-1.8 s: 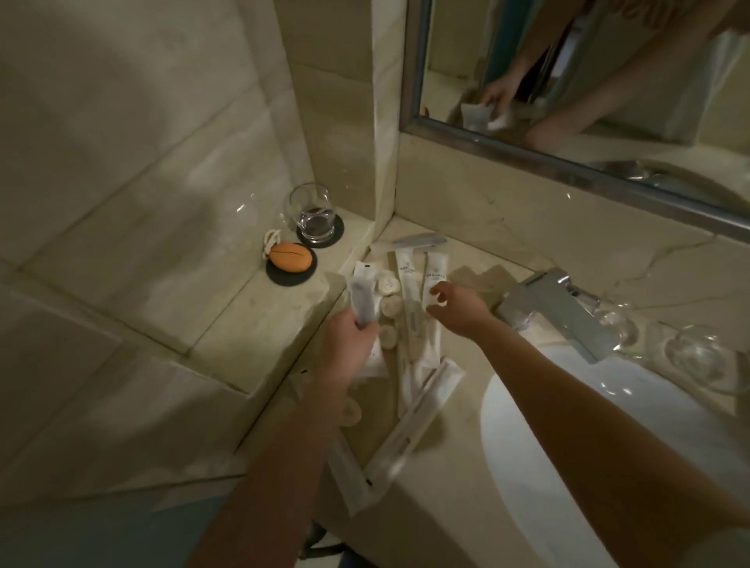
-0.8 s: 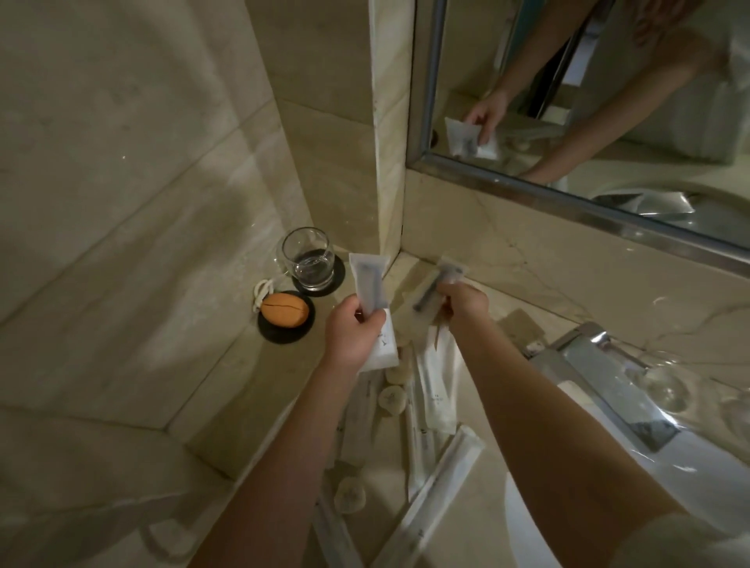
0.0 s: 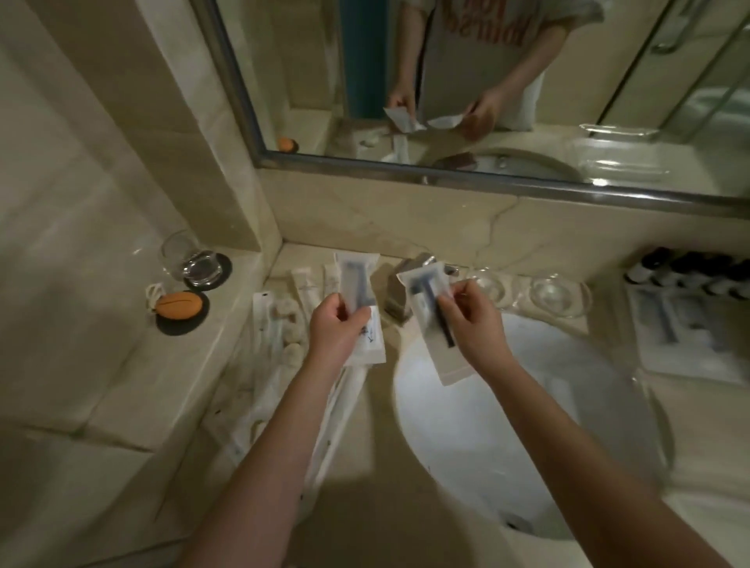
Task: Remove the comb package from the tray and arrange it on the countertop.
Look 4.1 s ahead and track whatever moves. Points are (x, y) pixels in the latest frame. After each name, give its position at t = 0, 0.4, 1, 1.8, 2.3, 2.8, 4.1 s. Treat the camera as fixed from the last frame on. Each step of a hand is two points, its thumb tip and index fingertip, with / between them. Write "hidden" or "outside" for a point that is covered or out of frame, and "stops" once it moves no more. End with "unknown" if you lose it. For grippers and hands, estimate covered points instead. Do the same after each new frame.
frosted razor kit packet: (361, 307) (515, 326) (687, 328) (682, 317) (674, 315) outside outside
frosted razor kit packet: (438, 322) (602, 357) outside outside outside outside outside
left hand: (368, 309)/(356, 317) (518, 339)/(502, 328) (681, 332)/(669, 318) (676, 319)/(667, 307) (663, 313)/(660, 312) outside/(749, 325) (696, 358)/(692, 319)
right hand: (440, 296)/(444, 307) (607, 351)/(605, 350) outside outside outside outside/(748, 355) outside

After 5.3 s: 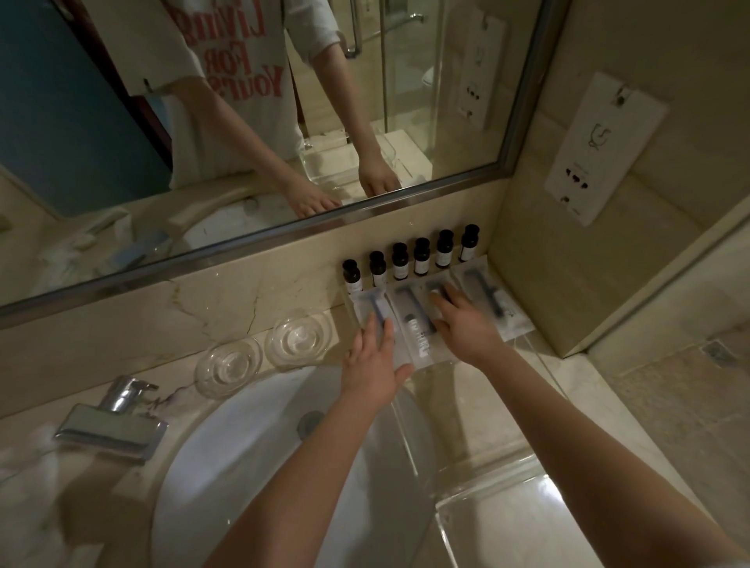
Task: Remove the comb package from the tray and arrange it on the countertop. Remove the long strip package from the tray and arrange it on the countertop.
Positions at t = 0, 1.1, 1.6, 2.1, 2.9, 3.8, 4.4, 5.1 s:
long white amenity packet: outside outside outside outside (121, 472) (404, 390) (481, 382) (459, 370)
long white amenity packet: hidden outside outside outside outside (331, 447) (370, 384) (350, 370)
left hand: (409, 360)/(385, 315) outside/(80, 559) outside outside outside (351, 498)/(334, 509) (370, 429)/(369, 434) (352, 406)/(348, 427)
right hand: (436, 318)/(432, 289) (156, 555)/(157, 508) outside outside outside (380, 439)/(370, 435) (466, 405)/(463, 406) (450, 383)/(453, 393)

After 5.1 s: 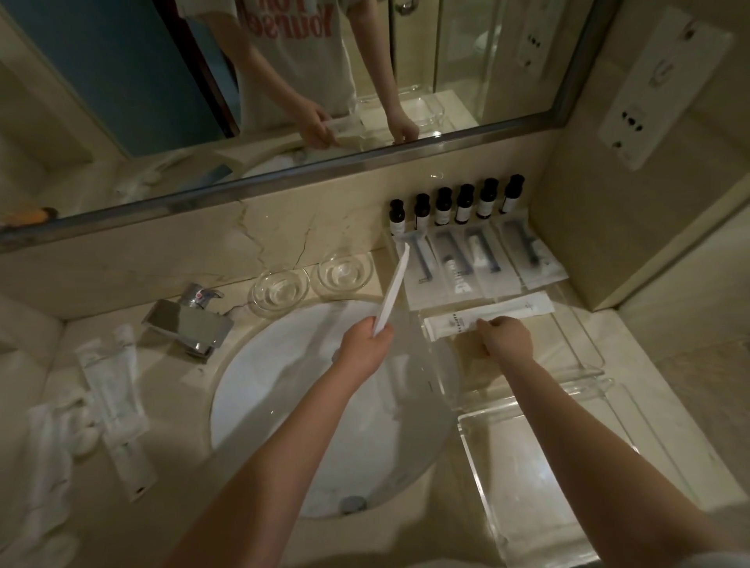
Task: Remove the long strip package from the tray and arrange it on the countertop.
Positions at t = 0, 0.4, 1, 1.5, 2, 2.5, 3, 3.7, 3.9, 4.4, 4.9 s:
long white amenity packet: (389, 299) (408, 358) (475, 349) (505, 344) (497, 342) (491, 338) (497, 331) stops
long white amenity packet: (127, 454) (127, 454) (127, 454) (127, 454) (127, 454) (127, 454) (127, 454) (127, 454) (127, 454) (104, 440) (90, 430)
long white amenity packet: (39, 459) (39, 459) (39, 459) (39, 459) (39, 459) (39, 459) (39, 459) (39, 459) (39, 459) (42, 463) (2, 457)
left hand: (391, 323)/(388, 339) (425, 376)/(426, 385) (438, 362)/(430, 369) (457, 347)/(449, 339) (452, 349)/(447, 340) (451, 351)/(442, 334) (379, 367)/(370, 343) (98, 512)/(83, 498) (34, 518)/(18, 513) (37, 491)/(13, 492) outside/(7, 482)
right hand: (480, 320)/(482, 331) (442, 304)/(443, 306) (499, 356)/(502, 312) (515, 357)/(502, 342) (519, 344)/(512, 335) (508, 348)/(508, 326) (434, 379)/(429, 347) (184, 476)/(181, 450) (138, 482)/(141, 454) (113, 460)/(125, 438) (107, 447)/(125, 437)

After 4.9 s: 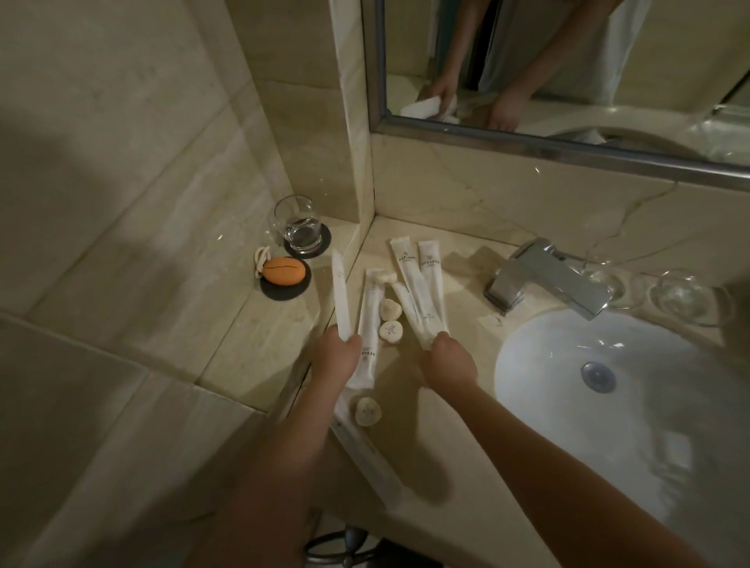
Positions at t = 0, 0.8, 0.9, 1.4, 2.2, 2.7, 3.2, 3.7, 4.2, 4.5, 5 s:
long white amenity packet: (420, 328) (547, 377) (568, 377) outside outside outside outside stops
long white amenity packet: (342, 310) (466, 281) (498, 292) (681, 370) outside outside outside outside outside outside outside
left hand: (351, 334)/(348, 334) (488, 322)/(484, 330) (522, 334)/(514, 332) (713, 422)/(714, 426) outside outside outside outside outside outside outside
right hand: (427, 350)/(434, 347) (564, 385)/(587, 406) (586, 401)/(591, 391) outside outside outside outside outside outside outside outside

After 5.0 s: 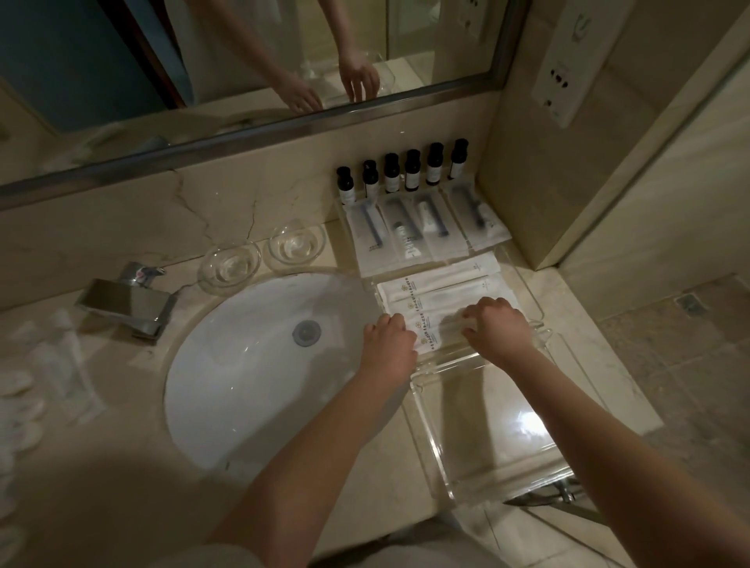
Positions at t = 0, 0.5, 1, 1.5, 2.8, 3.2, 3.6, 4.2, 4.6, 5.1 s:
long white amenity packet: outside outside outside outside outside (56, 398) (218, 368) (339, 366) (349, 369) (350, 367)
long white amenity packet: (75, 361) (75, 361) (75, 361) (75, 361) (25, 363) (131, 404) (297, 367) (494, 381) (497, 389) (487, 377)
left hand: (413, 345)/(410, 338) (254, 379)/(246, 357) (9, 542)/outside outside outside (37, 392)/(47, 393) (205, 364)/(213, 367) (355, 356)/(353, 370) (372, 360)/(371, 373) (376, 361)/(375, 371)
right hand: (469, 327)/(463, 315) (321, 360)/(316, 328) (130, 477)/(114, 443) (51, 492)/(53, 458) (53, 383)/(78, 392) (161, 407)/(170, 423) (254, 352)/(272, 350) (459, 368)/(476, 374) (478, 393)/(481, 380) (460, 391)/(474, 367)

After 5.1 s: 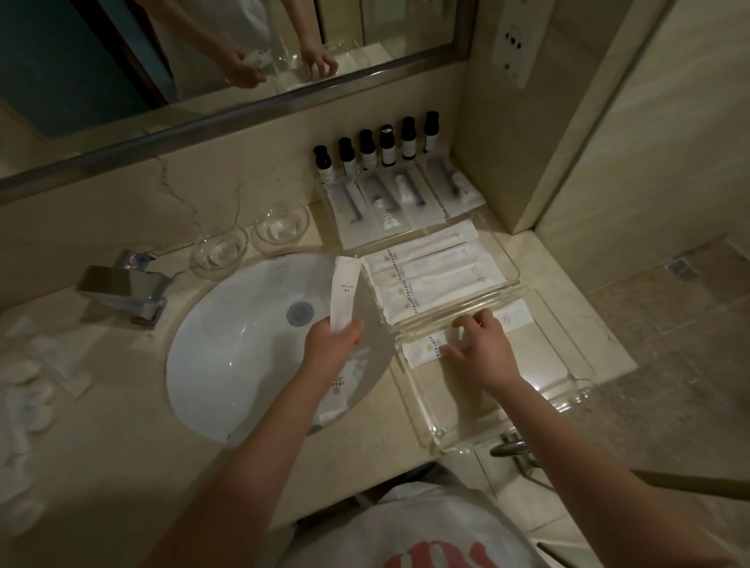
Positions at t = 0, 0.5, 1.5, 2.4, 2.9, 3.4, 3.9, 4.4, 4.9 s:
long white amenity packet: (340, 337) (376, 345) (481, 360) (475, 357) (510, 339) (510, 339) hidden hidden hidden
long white amenity packet: (16, 436) (16, 436) (16, 436) (16, 436) (16, 436) (16, 436) (16, 436) (5, 420) outside
long white amenity packet: (49, 357) (49, 357) (49, 357) (49, 357) (49, 357) (49, 357) (49, 357) (35, 352) (22, 338)
left hand: (358, 322)/(358, 331) (406, 343)/(399, 357) (459, 375)/(442, 364) (432, 407)/(419, 390) (367, 347)/(356, 335) (137, 425)/(122, 416) outside (6, 448)/outside outside
right hand: (443, 348)/(455, 326) (403, 287)/(405, 282) (496, 368)/(486, 357) (489, 364)/(483, 360) (415, 340)/(411, 312) (203, 385)/(196, 361) (62, 400)/(66, 373) (61, 375)/(58, 352) (60, 360)/(71, 352)

